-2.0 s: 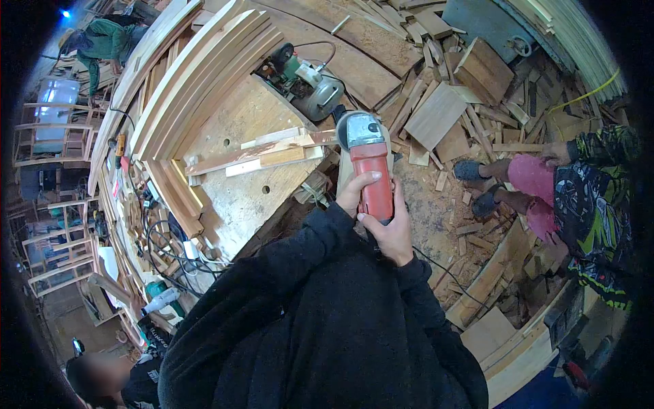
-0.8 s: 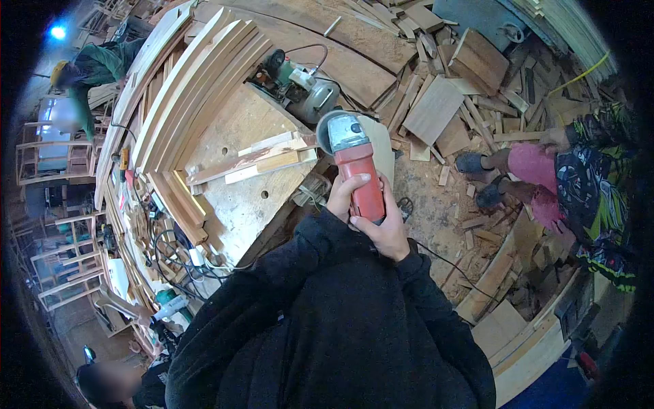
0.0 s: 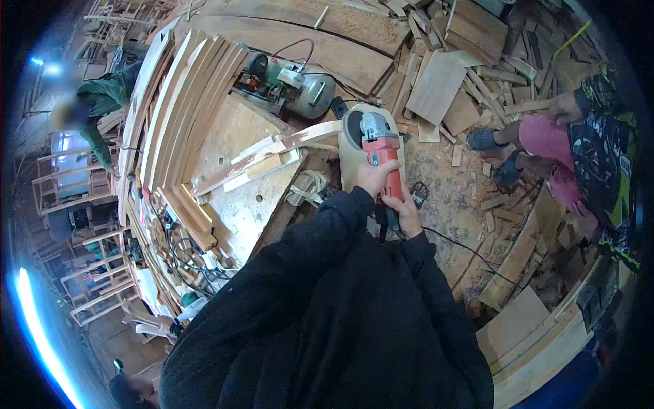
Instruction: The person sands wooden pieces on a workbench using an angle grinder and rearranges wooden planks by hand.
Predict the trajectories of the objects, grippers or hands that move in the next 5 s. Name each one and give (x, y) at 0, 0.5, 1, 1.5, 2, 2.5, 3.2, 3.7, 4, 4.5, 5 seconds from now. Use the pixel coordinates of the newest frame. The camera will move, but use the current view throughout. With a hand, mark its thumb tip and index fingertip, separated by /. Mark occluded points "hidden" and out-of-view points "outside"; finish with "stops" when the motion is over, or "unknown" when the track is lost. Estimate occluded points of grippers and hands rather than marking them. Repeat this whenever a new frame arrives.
red angle grinder: (381, 155) (363, 159) (342, 154) (390, 147) (376, 147) (386, 143) (381, 144) (348, 149) (386, 149) (348, 154) (381, 158)
left hand: (395, 162)/(389, 161) (375, 169)/(377, 161) (350, 160)/(358, 156) (403, 150)/(398, 149) (388, 149)/(384, 147) (399, 146)/(391, 144) (393, 146)/(393, 146) (358, 154)/(362, 149) (397, 153)/(393, 149) (360, 160)/(363, 154) (393, 164)/(389, 156)
right hand: (386, 197)/(389, 172) (357, 212)/(382, 165) (340, 208)/(362, 162) (395, 187)/(399, 160) (384, 191)/(390, 154) (394, 183)/(397, 153) (384, 187)/(394, 152) (348, 199)/(367, 156) (384, 191)/(391, 166) (348, 204)/(367, 160) (377, 201)/(391, 171)

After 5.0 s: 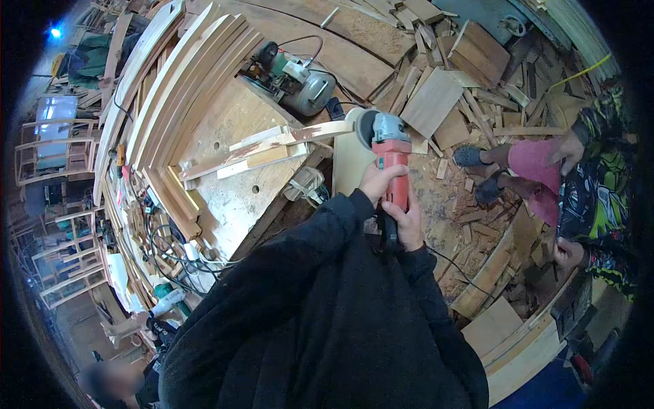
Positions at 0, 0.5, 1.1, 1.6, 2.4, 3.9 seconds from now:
red angle grinder: (392, 163) (377, 161) (355, 162) (381, 159) (361, 159) (345, 158)
left hand: (404, 169)/(398, 162) (389, 167)/(385, 161) (364, 169)/(370, 165) (392, 166)/(388, 160) (368, 167)/(375, 162) (352, 166)/(362, 157)
right hand: (387, 203)/(399, 176) (371, 206)/(388, 171) (353, 212)/(377, 169) (378, 205)/(397, 167) (354, 213)/(384, 167) (342, 213)/(368, 165)

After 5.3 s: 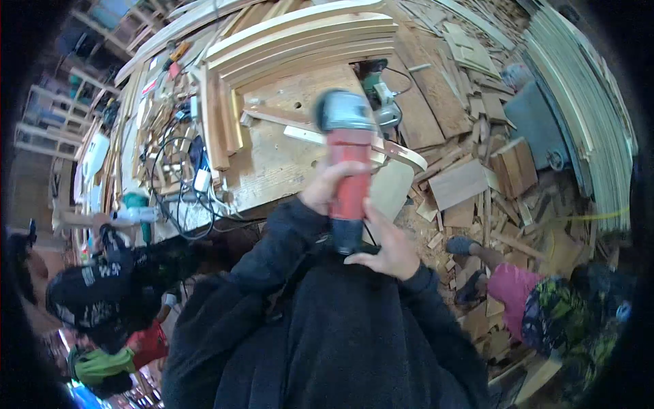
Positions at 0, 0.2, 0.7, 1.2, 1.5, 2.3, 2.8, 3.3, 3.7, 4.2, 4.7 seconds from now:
red angle grinder: (348, 158) (261, 160) (236, 179) (245, 175) (247, 171) (247, 177) (242, 174) (244, 176) (248, 167) (252, 163) (243, 173)
curved wooden plank with dark-streaked edge: (319, 129) (319, 129) (319, 129) (337, 131) (328, 130) (281, 35) (290, 27) (302, 29) stops
left hand: (361, 167)/(362, 160) (274, 173)/(273, 161) (250, 194)/(239, 179) (249, 196)/(232, 178) (255, 197)/(232, 179) (256, 197)/(231, 182) (254, 192)/(231, 182) (258, 192)/(230, 180) (270, 188)/(238, 173) (276, 173)/(247, 166) (259, 186)/(229, 178)
right hand: (353, 254)/(380, 194) (386, 176)/(412, 152) (386, 162)/(411, 148) (407, 172)/(432, 161) (396, 159)/(404, 146) (371, 42)/(373, 18) (368, 20)/(368, 2) (406, 74)/(422, 63) (513, 170)/(518, 171) (575, 151)/(582, 149) (582, 146)/(587, 141)

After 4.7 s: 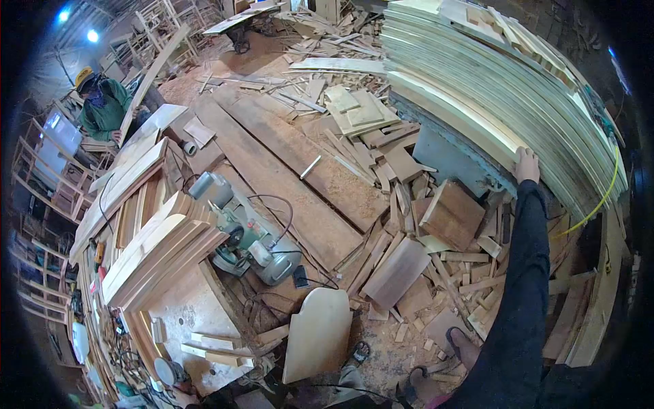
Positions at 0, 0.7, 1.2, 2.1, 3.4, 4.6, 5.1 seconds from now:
pale curved wooden plank: (458, 112) (475, 152) (400, 336) (181, 331) (183, 337) (185, 339) outside
right hand: (516, 164)/(520, 150) (596, 111)/(592, 76) unknown

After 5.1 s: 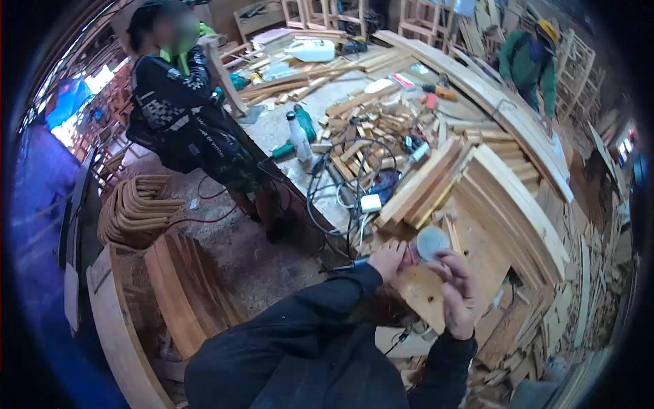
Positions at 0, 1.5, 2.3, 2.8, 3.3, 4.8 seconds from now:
red angle grinder: (416, 252) (454, 241) (421, 253) (407, 255) (395, 257) (395, 257)
left hand: (396, 268)/(402, 242) (395, 264)/(395, 248) outside/(142, 401) outside/(173, 393) outside/(183, 378) (350, 324)/(349, 316)
right hand: (448, 288)/(440, 259) (363, 319)/(366, 298) (364, 322)/(363, 311) (346, 331)/(345, 320) (353, 341)/(351, 330) (372, 372)/(376, 362)

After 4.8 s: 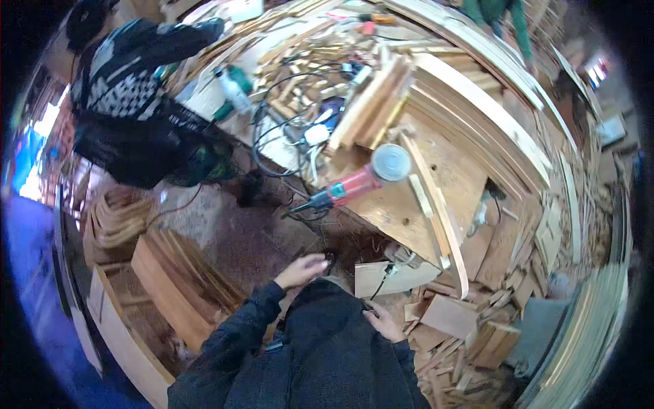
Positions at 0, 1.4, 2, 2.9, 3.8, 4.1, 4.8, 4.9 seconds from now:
red angle grinder: (356, 184) (370, 179) (379, 174) (382, 171) (461, 204) (483, 285) (469, 330) (468, 331)
left hand: (324, 265)/(324, 258) (366, 196)/(369, 164) (372, 200)/(384, 177) (369, 199)/(373, 177) (455, 224)/(468, 218) (485, 305)/(490, 293) (478, 340)/(476, 334) (475, 341)/(473, 335)
right hand: (364, 313)/(366, 301) (445, 191)/(465, 185) (442, 190)/(459, 189) (441, 192)/(442, 196) (399, 239)/(462, 236) (436, 297)/(484, 312) (418, 345)/(461, 352) (432, 343)/(463, 347)

